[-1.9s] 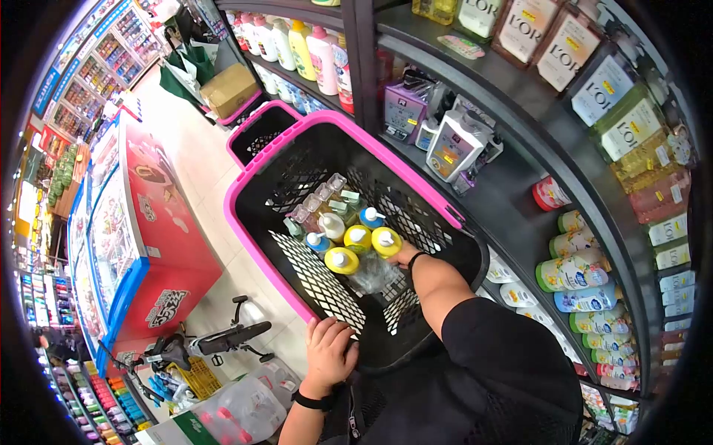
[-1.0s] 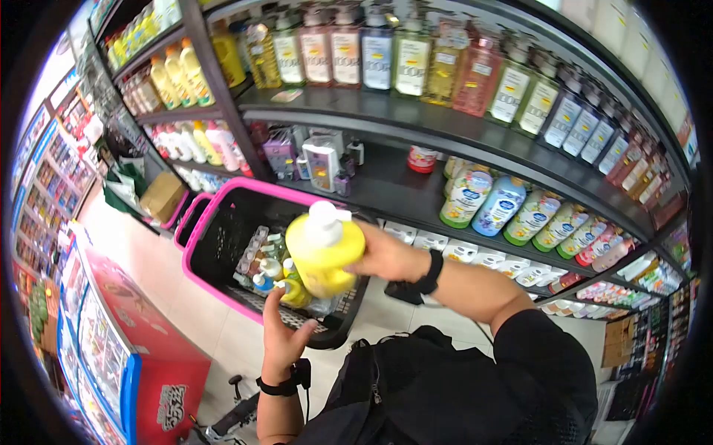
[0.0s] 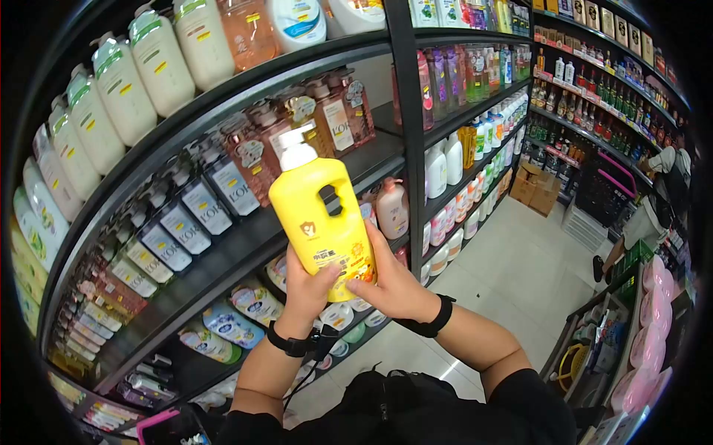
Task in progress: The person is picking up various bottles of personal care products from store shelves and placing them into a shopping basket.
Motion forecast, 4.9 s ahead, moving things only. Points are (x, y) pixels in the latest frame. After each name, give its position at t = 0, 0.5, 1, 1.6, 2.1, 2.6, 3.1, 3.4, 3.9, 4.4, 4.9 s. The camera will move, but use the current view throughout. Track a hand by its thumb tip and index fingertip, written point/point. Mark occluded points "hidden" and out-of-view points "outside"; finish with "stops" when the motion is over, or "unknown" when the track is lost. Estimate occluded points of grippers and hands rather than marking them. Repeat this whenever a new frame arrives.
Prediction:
yellow pump bottle with handle: (323, 222) (343, 156) (347, 133) (357, 117) (359, 118) (366, 117) stops
left hand: (337, 262)/(321, 227) (351, 181)/(331, 162) (358, 158)/(338, 139) (372, 149)/(341, 126) (376, 152)/(344, 130) (376, 159)/(342, 136) (364, 398)/(355, 399) outside outside outside outside
right hand: (349, 285)/(366, 222) (353, 191)/(370, 148) (361, 160)/(368, 124) (374, 144)/(379, 112) (428, 205)/(420, 190) (487, 315)/(486, 316) (434, 293)/(436, 292) (390, 340)/(386, 337) outside outside outside

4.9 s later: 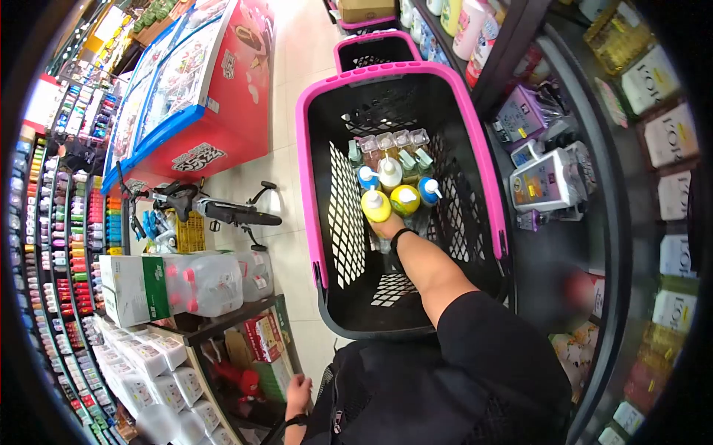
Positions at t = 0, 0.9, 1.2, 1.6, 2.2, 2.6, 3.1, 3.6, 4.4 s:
yellow pump bottle with handle: (377, 207) outside outside hidden hidden hidden hidden hidden hidden
left hand: (310, 379)/(306, 377) outside/(409, 430) outside outside unknown
right hand: (368, 222)/(372, 207) outside outside unknown

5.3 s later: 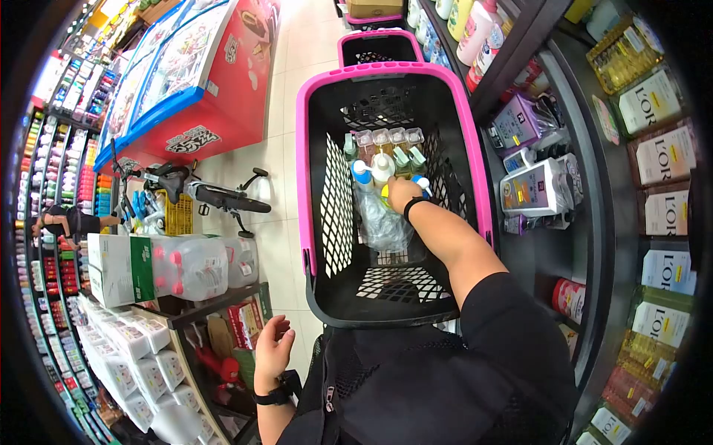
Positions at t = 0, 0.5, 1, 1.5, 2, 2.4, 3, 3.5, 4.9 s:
yellow pump bottle with duck label and green tag: (391, 194) (371, 221) (312, 418) outside hidden hidden hidden hidden hidden
left hand: (290, 332)/(282, 317) (307, 284)/(301, 256) (324, 406)/(382, 356) outside outside unknown
right hand: (392, 195)/(394, 186) (382, 224)/(382, 206) outside outside unknown

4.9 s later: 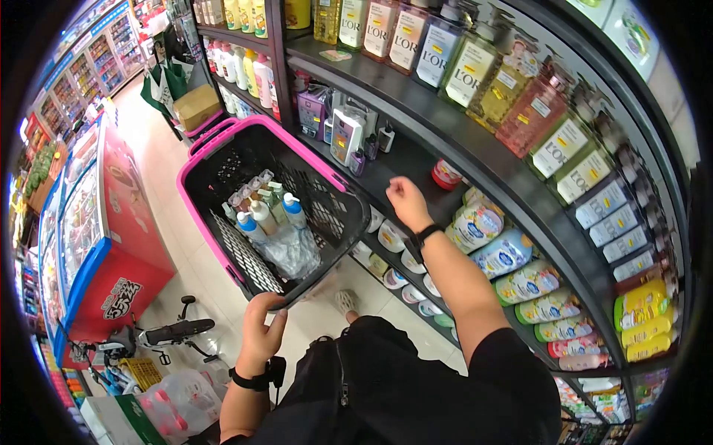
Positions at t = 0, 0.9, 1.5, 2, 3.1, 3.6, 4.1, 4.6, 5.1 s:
blue and white pump bottle: hidden hidden hidden hidden hidden hidden (295, 201) (292, 208) (255, 177)
left hand: (283, 311)/(279, 301) (291, 286)/(284, 278) (290, 286)/(283, 277) (289, 285)/(283, 280) (291, 285)/(284, 277) (271, 250)/(275, 227) (291, 203)/(295, 193) (289, 203)/(290, 194) (251, 171)/(246, 165)
right hand: (387, 191)/(392, 183) (348, 140)/(359, 125) (298, 98)/(303, 84) (307, 84)/(310, 81) (298, 90)/(303, 77) (345, 210)/(345, 201) (398, 433)/(403, 435) (424, 381)/(425, 384) (302, 237)/(320, 184)

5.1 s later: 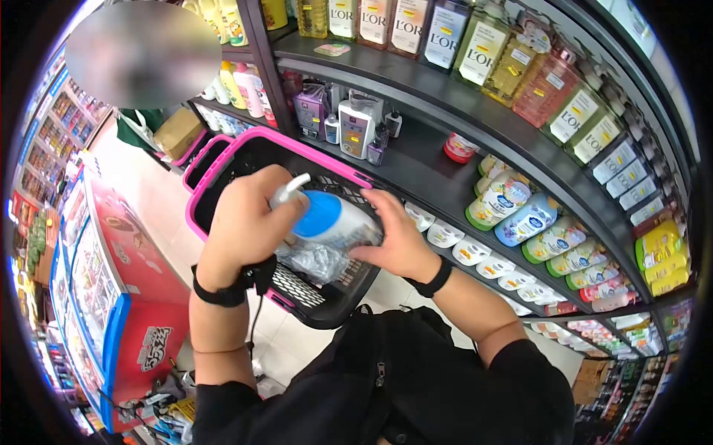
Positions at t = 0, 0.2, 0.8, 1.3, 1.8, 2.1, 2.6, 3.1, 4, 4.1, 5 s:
blue and white pump bottle: (334, 220) (358, 254) (595, 255) (653, 238) (656, 218) stops
left hand: (301, 204)/(290, 197) (334, 242)/(322, 226) (558, 291)/(568, 240) (635, 264)/(639, 231) (647, 239)/(645, 211) (641, 236)/(644, 210) (643, 239)/(644, 213) (641, 239)/(642, 213) (381, 331)/(375, 321) (352, 331)/(345, 322) (327, 304)/(308, 297)
right hand: (360, 253)/(367, 195) (360, 285)/(360, 232) (581, 271)/(585, 232) (648, 254)/(651, 228) (654, 228)/(653, 209) (648, 235)/(654, 218) (624, 271)/(641, 257) (621, 268)/(635, 256) (534, 250)/(542, 240) (481, 238)/(485, 224) (265, 246)/(263, 237)

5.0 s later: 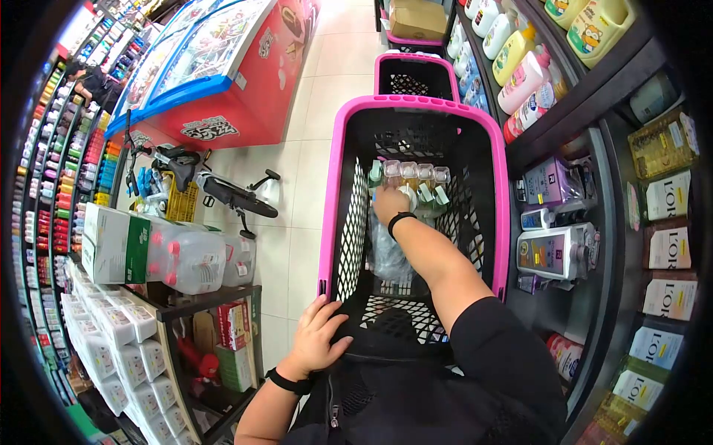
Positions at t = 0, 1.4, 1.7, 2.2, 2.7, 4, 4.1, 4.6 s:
blue and white pump bottle: (381, 200) outside outside hidden hidden hidden hidden hidden
left hand: (348, 339)/(345, 318) outside outside unknown
right hand: (375, 203)/(383, 195) outside outside unknown

